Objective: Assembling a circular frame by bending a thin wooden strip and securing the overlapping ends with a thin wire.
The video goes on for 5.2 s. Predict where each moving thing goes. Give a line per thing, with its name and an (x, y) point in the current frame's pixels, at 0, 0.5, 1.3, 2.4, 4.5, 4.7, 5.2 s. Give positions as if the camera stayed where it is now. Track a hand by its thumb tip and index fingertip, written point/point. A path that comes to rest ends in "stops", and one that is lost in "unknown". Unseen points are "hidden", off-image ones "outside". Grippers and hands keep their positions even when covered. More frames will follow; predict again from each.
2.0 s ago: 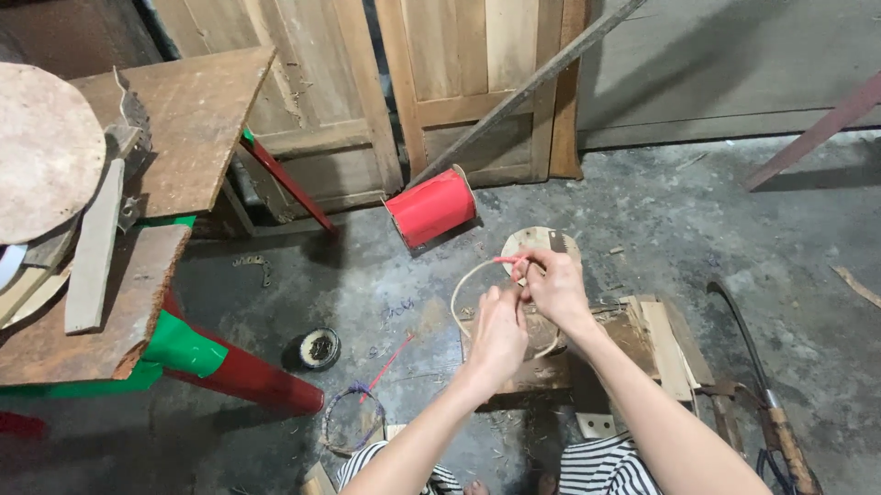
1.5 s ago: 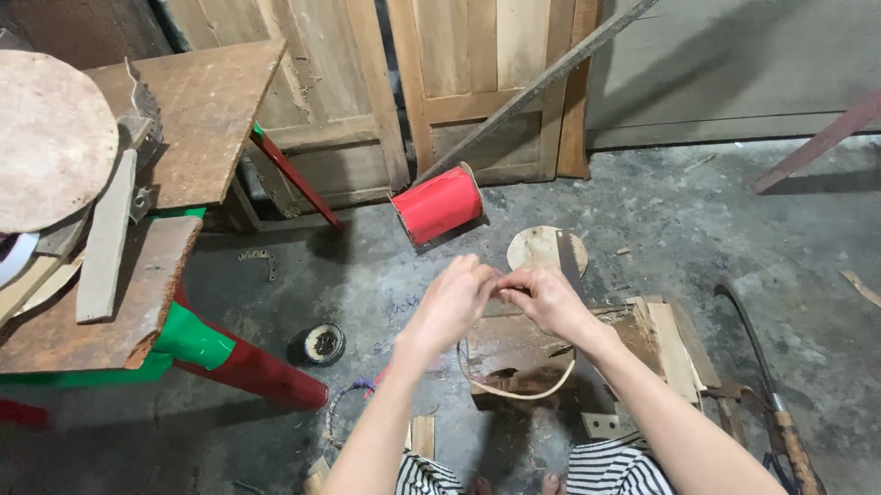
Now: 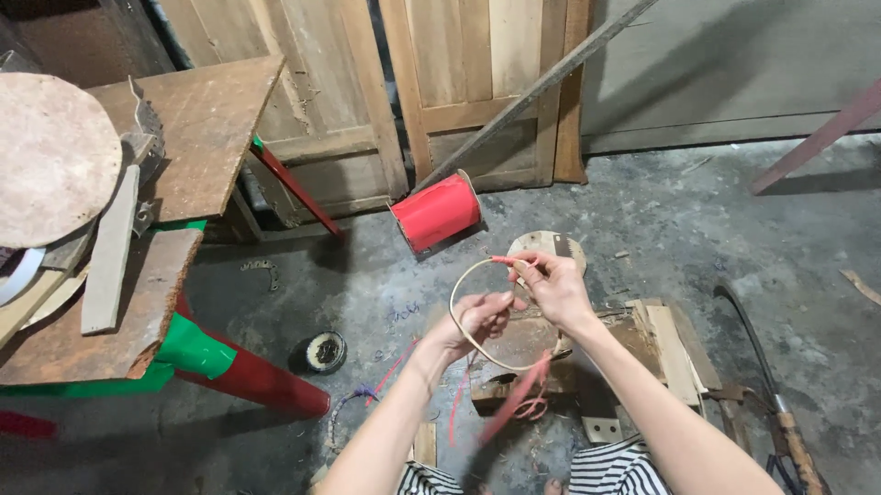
thin wooden hoop: (505, 313) (513, 304) (505, 331) (513, 347) (547, 275) (506, 294) (496, 314)
thin red binding strip: (520, 388) (537, 371) (504, 286) (444, 346) (471, 306) (459, 301) (499, 271)
left hand: (508, 293)/(517, 303) (469, 280)/(474, 268) (503, 313)/(511, 300) (487, 294)/(490, 300) unknown
right hand: (516, 262)/(508, 260) (526, 258)/(516, 257) (515, 283)/(500, 282) (506, 297)/(497, 296) (587, 236)/(575, 232) (529, 249)/(510, 245) (516, 265)/(500, 265)

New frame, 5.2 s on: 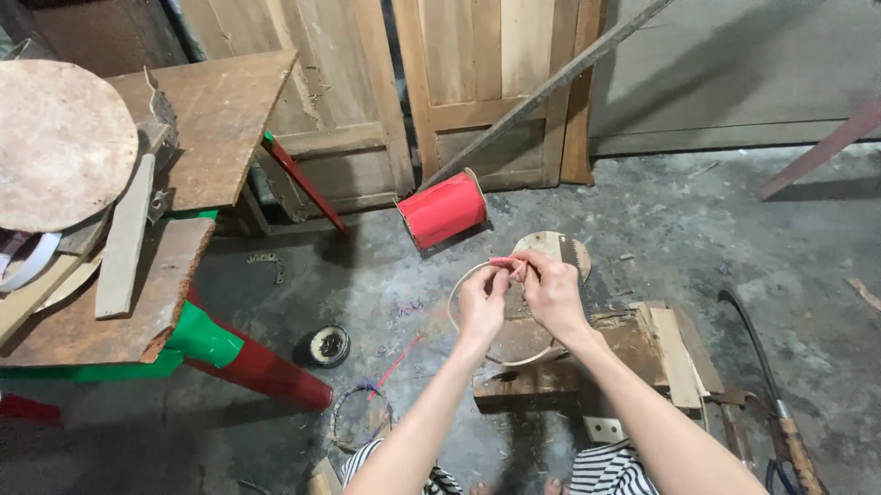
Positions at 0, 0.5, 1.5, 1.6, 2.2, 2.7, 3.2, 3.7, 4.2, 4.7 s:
thin wooden hoop: (502, 312) (494, 316) (493, 320) (491, 321) (499, 320) (496, 327) (514, 327) (521, 327) (522, 331) (522, 343)
thin red binding strip: (507, 269) (499, 276) (499, 284) (498, 285) (508, 320) (516, 322) (516, 312) (519, 280) (511, 286) (508, 285)
left hand: (503, 274)/(512, 277) (499, 274)/(495, 281) (492, 262)/(494, 281) (492, 261)/(494, 278) (488, 261)/(494, 272) (509, 270)/(508, 279) (518, 273)/(517, 285) (529, 296)/(534, 286) (518, 305)/(521, 302) (512, 290)/(521, 288)
right hand: (523, 264)/(508, 264) (510, 270)/(495, 266) (506, 274)/(489, 265) (508, 276)/(489, 264) (510, 269)/(499, 262) (527, 252)/(508, 257) (538, 248)/(523, 260) (546, 255)/(534, 264) (533, 268)/(519, 267) (522, 276)/(510, 274)

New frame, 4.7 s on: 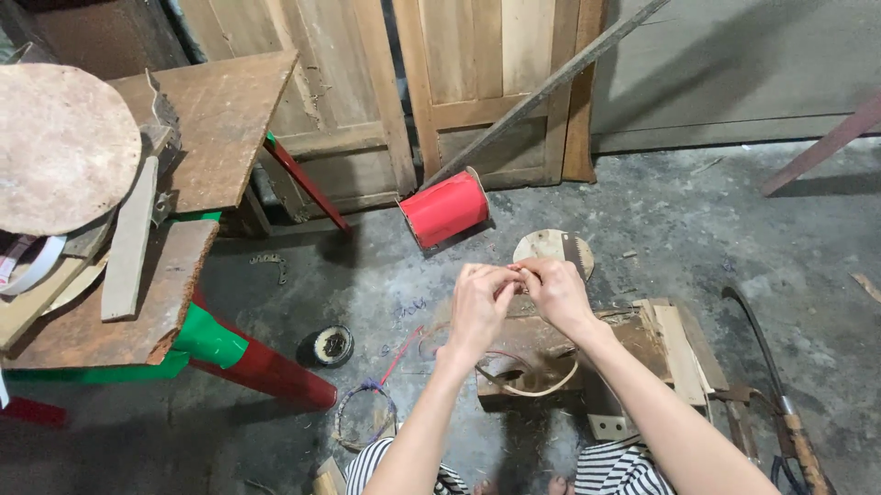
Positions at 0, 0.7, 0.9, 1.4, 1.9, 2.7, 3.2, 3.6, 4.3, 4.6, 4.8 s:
thin wooden hoop: (523, 340) (509, 339) (505, 335) (514, 322) (557, 282) (541, 291) (520, 307) (519, 321) (524, 344) stops
thin red binding strip: (509, 282) (490, 302) (497, 293) (531, 318) (498, 311) (507, 350) (537, 266) (532, 274) (526, 284) (524, 294) (484, 318)
left hand: (513, 287)/(522, 284) (495, 291)/(498, 292) (502, 294)/(500, 304) (512, 310)/(512, 322) (428, 360)/(422, 361) (314, 434)/(323, 407) (541, 293)/(539, 279) (545, 312)/(546, 300) (531, 287)/(534, 289) (519, 288)/(522, 285) (511, 284)/(512, 279)
right hand: (523, 273)/(511, 271) (512, 269)/(492, 266) (514, 261)/(498, 263) (544, 240)/(522, 245) (602, 221)/(582, 225) (583, 235)/(565, 230) (552, 238)/(534, 242) (542, 258)/(528, 264) (530, 267)/(520, 277) (522, 264)/(521, 289) (520, 267)/(519, 294)

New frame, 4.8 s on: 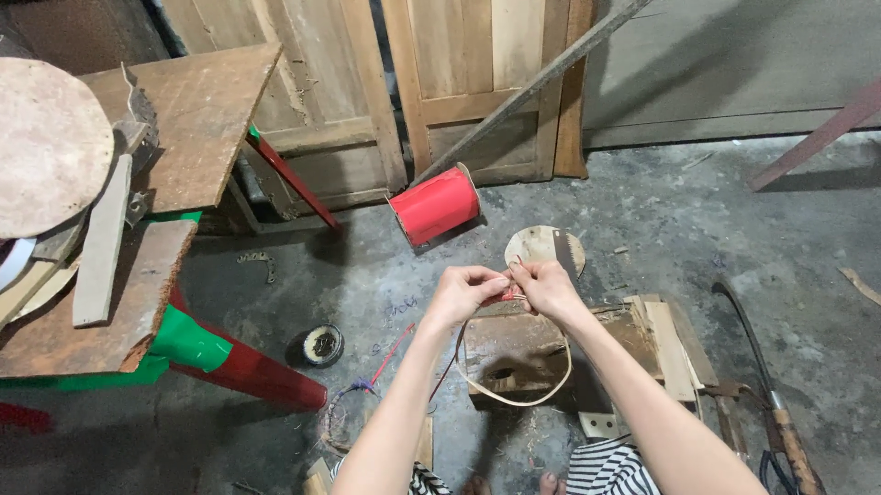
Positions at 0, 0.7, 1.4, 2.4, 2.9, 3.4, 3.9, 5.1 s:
thin wooden hoop: (513, 349) (512, 344) (512, 340) (499, 309) (500, 301) (529, 305) (520, 325) (512, 324)
thin red binding strip: (475, 319) (480, 303) (461, 341) (459, 324) (462, 323) (488, 291) (472, 312) (462, 328)
left hand: (502, 284)/(503, 280) (500, 278)/(497, 279) (500, 276)/(499, 274) (465, 250)/(463, 251) (467, 252)/(466, 250) (481, 262)/(480, 261) (479, 261)/(477, 262) (485, 266)/(483, 263)
right hand: (511, 267)/(511, 295) (516, 260)/(505, 270) (510, 265)/(506, 284) (486, 283)/(475, 278) (497, 269)/(486, 270) (505, 265)/(496, 270) (504, 268)/(495, 273) (495, 255)/(485, 258)

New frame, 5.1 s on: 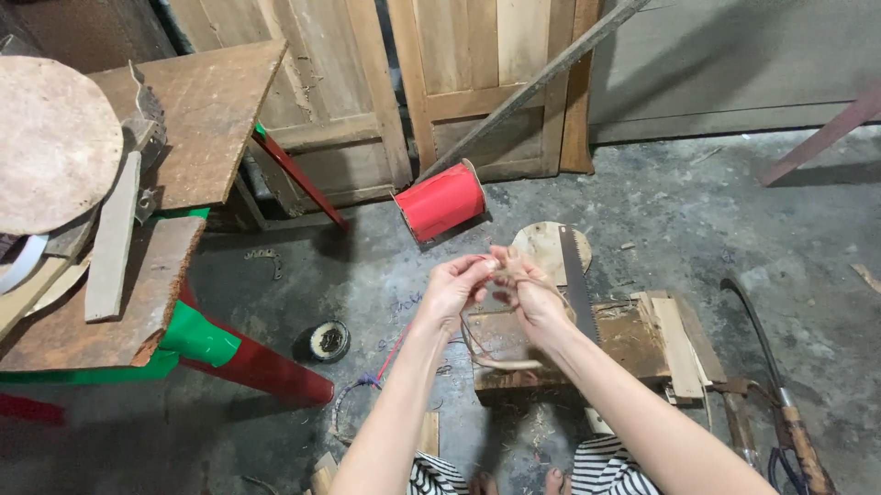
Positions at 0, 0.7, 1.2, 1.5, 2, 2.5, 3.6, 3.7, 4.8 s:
thin wooden hoop: (518, 319) (479, 268) (503, 266) (502, 264) (505, 279) (504, 316) (517, 324) (516, 323) (546, 306)
thin red binding strip: (468, 323) (429, 284) (442, 259) (444, 258) (474, 267) (491, 272) (478, 310) (478, 310) (492, 292)
left hand: (491, 261)/(489, 258) (423, 242)/(419, 233) (459, 251)/(455, 243) (460, 248)/(456, 239) (484, 261)/(482, 255) (495, 274)/(493, 268) (489, 270)/(488, 279) (490, 273)/(487, 282) (467, 313)/(465, 288)
right hand: (501, 250)/(491, 253) (481, 288)/(473, 282) (494, 276)/(480, 274) (493, 276)/(483, 273) (525, 261)/(519, 246) (504, 284)/(503, 276) (506, 284)/(499, 282) (508, 285)/(500, 284) (551, 252)/(549, 253)

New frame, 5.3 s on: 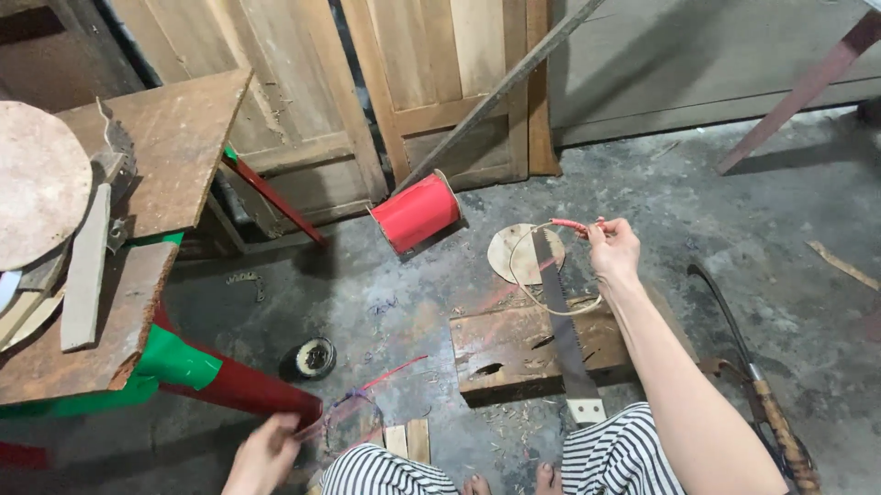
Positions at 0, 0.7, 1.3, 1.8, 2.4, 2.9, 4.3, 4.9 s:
thin wooden hoop: (559, 267) (492, 286) (478, 305) (484, 325) (486, 347) (466, 320) (568, 252) (461, 312)
thin red binding strip: (475, 309) (499, 267) (477, 264) (476, 278) (453, 310) (486, 391) (570, 215) (465, 261)
left hand: (295, 447)/(301, 423) (474, 353)/(473, 316) (485, 285)/(497, 289) (476, 288)/(480, 294) (445, 286)/(445, 291) (466, 268)/(472, 287) (357, 323)/(346, 308) (474, 298)/(469, 283)
right hand: (592, 230)/(598, 231) (513, 233)/(516, 233) (495, 257)/(496, 258) (484, 277)/(480, 276) (468, 294)/(464, 293) (480, 263)/(483, 265) (607, 227)/(610, 224) (481, 261)/(478, 263)

